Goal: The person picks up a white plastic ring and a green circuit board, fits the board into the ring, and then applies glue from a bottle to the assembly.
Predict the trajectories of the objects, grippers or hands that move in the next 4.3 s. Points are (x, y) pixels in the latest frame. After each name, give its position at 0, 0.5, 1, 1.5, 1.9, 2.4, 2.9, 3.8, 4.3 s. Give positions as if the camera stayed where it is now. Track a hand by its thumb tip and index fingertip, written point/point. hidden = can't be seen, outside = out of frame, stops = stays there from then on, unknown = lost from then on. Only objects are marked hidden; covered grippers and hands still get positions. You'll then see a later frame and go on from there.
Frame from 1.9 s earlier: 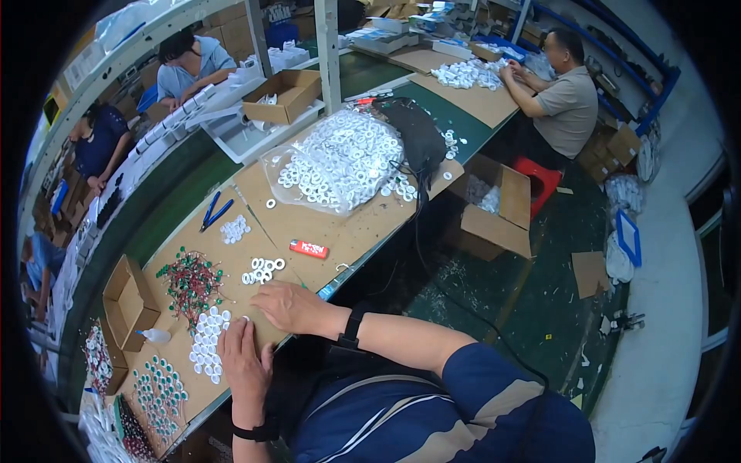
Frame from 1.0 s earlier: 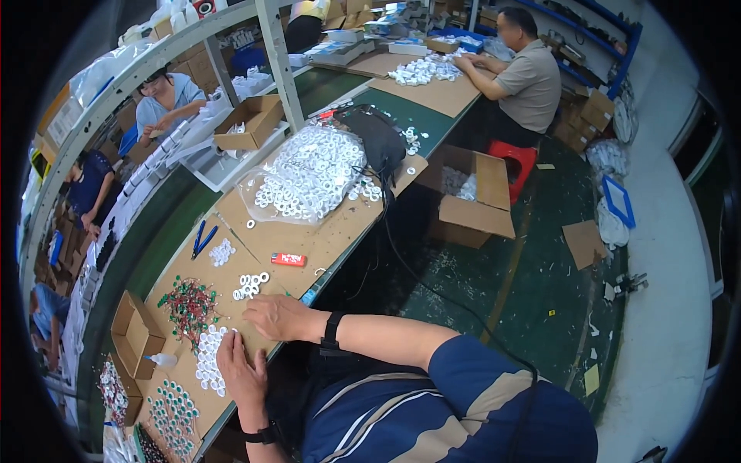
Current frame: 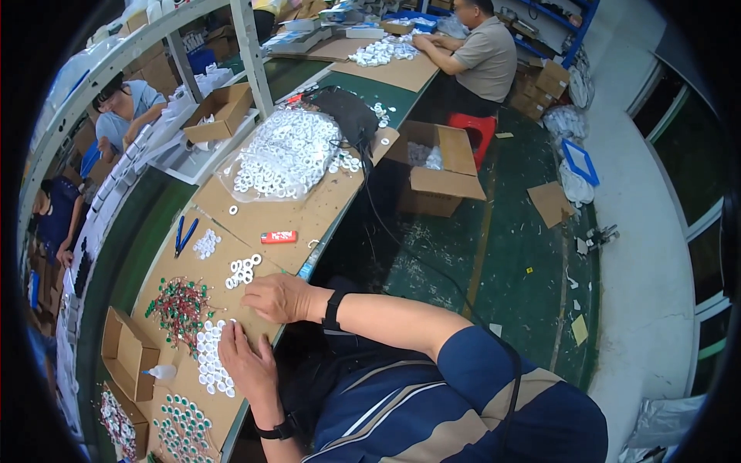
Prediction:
left hand: (259, 341)/(235, 324) (256, 338)/(232, 324) (254, 341)/(231, 326) (258, 333)/(233, 322) (259, 336)/(233, 324) (272, 333)/(239, 323) (273, 319)/(246, 304) (276, 319)/(256, 300) (277, 321)/(258, 303)
right hand: (257, 309)/(251, 304) (254, 308)/(250, 303) (252, 307)/(251, 304) (257, 304)/(253, 303) (255, 296)/(242, 289) (252, 304)/(234, 295) (258, 296)/(240, 292) (259, 290)/(238, 284) (274, 288)/(261, 279)

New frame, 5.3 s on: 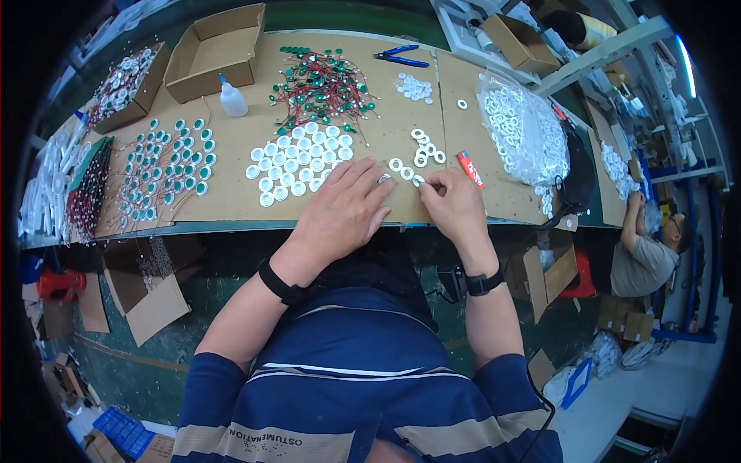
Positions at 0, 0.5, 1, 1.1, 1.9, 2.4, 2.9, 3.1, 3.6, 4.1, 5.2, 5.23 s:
white plastic ring: (384, 178) (383, 179) (384, 178) (384, 178) (381, 177) (377, 181) (384, 178) (380, 180) (382, 180) (382, 180) (360, 165) (359, 165)
small translucent plastic cap: hidden hidden hidden hidden hidden hidden (406, 174) (397, 178) (389, 176) (382, 180) (360, 165) (359, 165)
right hand: (424, 185)/(428, 178) (419, 161)/(426, 149) (414, 163)/(416, 150) (415, 167)/(415, 153) (438, 135)/(439, 128) (422, 110)/(429, 106) (410, 179)/(408, 165) (401, 182)/(399, 169) (395, 181)/(390, 168) (391, 181)/(384, 169) (420, 152)/(415, 142) (424, 146)/(420, 136)

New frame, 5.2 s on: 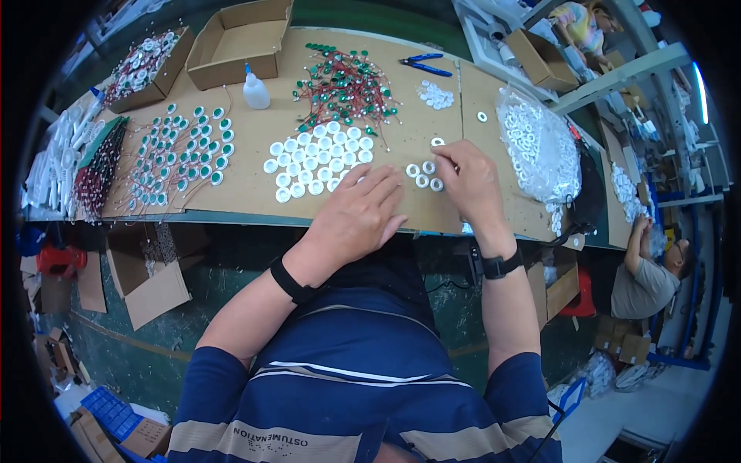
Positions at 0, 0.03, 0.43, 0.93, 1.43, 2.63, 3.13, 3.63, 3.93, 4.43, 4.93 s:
white plastic ring: (412, 170) (412, 170) (412, 170) (412, 170) hidden (405, 202) (401, 202) stops
small translucent plastic cap: hidden hidden hidden hidden hidden (432, 207) (430, 209) (405, 200) (400, 203) stops
left hand: (398, 219)/(404, 192) (398, 219)/(403, 190) (392, 205)/(386, 171) (390, 206)/(391, 174) (409, 184)/(420, 167) (401, 209)/(404, 195) (387, 205)/(406, 188) (388, 206)/(415, 171) stops
right hand: (439, 160)/(434, 149) (443, 154)/(440, 144) (444, 109)/(438, 105) (437, 127)/(436, 126) (436, 130)/(433, 125) (435, 216)/(433, 201) (435, 217)/(432, 201) (410, 204)/(405, 190) stops

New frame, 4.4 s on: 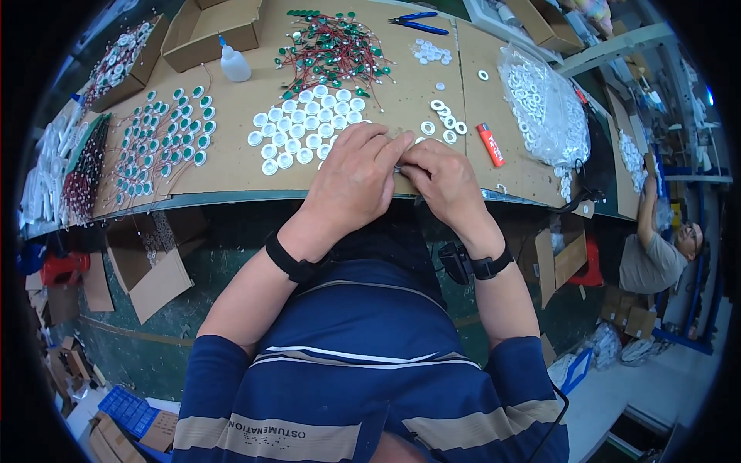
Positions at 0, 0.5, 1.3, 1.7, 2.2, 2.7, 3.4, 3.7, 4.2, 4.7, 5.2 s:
white plastic ring: (397, 169) (397, 167) hidden hidden (368, 122) stops
white plastic ring: (422, 143) (422, 143) (422, 143) (422, 143) (422, 143) (415, 154) (404, 170) (395, 169) stops
small translucent plastic cap: (397, 169) (397, 167) hidden hidden (368, 124) stops
small translucent plastic cap: (440, 86) (440, 86) (440, 86) (440, 117) (438, 160) (440, 165) (442, 172) (438, 172) (438, 172) (405, 164) (395, 169)
left hand: (386, 168)/(410, 133) (385, 169)/(410, 133) (397, 183)/(398, 167) (395, 171)/(400, 144) (405, 178)/(413, 156) (424, 167)/(429, 157) (394, 174)/(403, 161) (380, 174)/(402, 154) (375, 171)/(397, 147) (380, 173)/(402, 144) (382, 174)/(402, 143)
right hand: (405, 169)/(399, 156) (404, 167)/(398, 154) (450, 92)/(449, 86) (440, 88)/(439, 82) (442, 163)/(440, 150) (440, 173)/(438, 163) (442, 176)/(440, 163) (444, 178)/(439, 161) (442, 177)/(440, 162) (408, 171)/(405, 157) (402, 171)/(399, 158)

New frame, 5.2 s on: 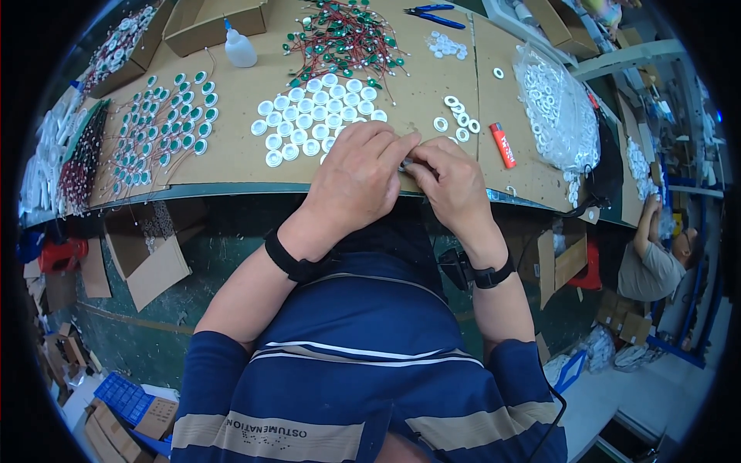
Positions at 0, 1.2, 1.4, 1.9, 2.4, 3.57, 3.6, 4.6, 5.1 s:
white plastic ring: (404, 166) (399, 145) (399, 141) (386, 125) stops
white plastic ring: (451, 141) (451, 141) (451, 141) (451, 141) (451, 141) (451, 141) (451, 141) (430, 151) (419, 156)
small translucent plastic cap: (405, 164) (399, 145) (398, 141) (385, 126) hidden hidden hidden hidden hidden
small translucent plastic cap: hidden hidden hidden hidden hidden (465, 126) (462, 133) (446, 151) (437, 161)
left hand: (391, 168)/(414, 137) (392, 168)/(412, 148) (388, 180)/(403, 176) (410, 180)/(416, 154) (409, 181)/(413, 153) (425, 192)/(435, 171) (425, 191)/(435, 170) (420, 183)/(435, 161) (405, 168)/(433, 135)
right hand: (411, 165)/(409, 152) (410, 166)/(406, 157) (405, 145)/(405, 142) (469, 102)/(468, 93) (452, 62)/(443, 41) (461, 131)/(465, 122) (460, 140)/(465, 131) (447, 170)/(447, 163) (445, 170)/(446, 156)

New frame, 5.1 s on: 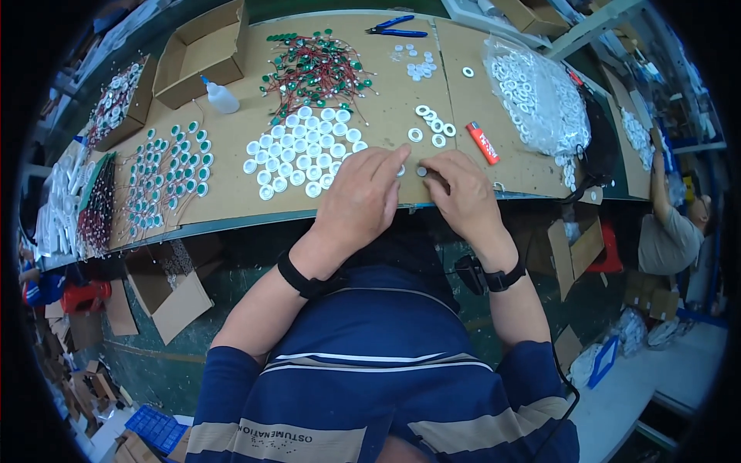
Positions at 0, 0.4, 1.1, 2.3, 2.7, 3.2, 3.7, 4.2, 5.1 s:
white plastic ring: (399, 170) (399, 168) (399, 170) (394, 170) (369, 158) stops
small translucent plastic cap: (421, 171) (410, 168) (399, 170) (394, 170) (369, 158) stops
left hand: (390, 184)/(408, 148) (389, 180)/(405, 141) (391, 179)/(402, 138) (371, 191)/(394, 173) (270, 214)/(282, 204) (193, 220)/(156, 192) (172, 224)/(135, 199) (157, 217)/(127, 185) (162, 172)/(154, 139)
right hand: (430, 178)/(428, 165) (417, 172)/(413, 158) (409, 168)/(403, 156) (406, 177)/(402, 165) (379, 160)/(376, 145) (401, 159)/(397, 146) (405, 159)/(401, 146) (410, 159)/(404, 148) (409, 163)/(403, 152)

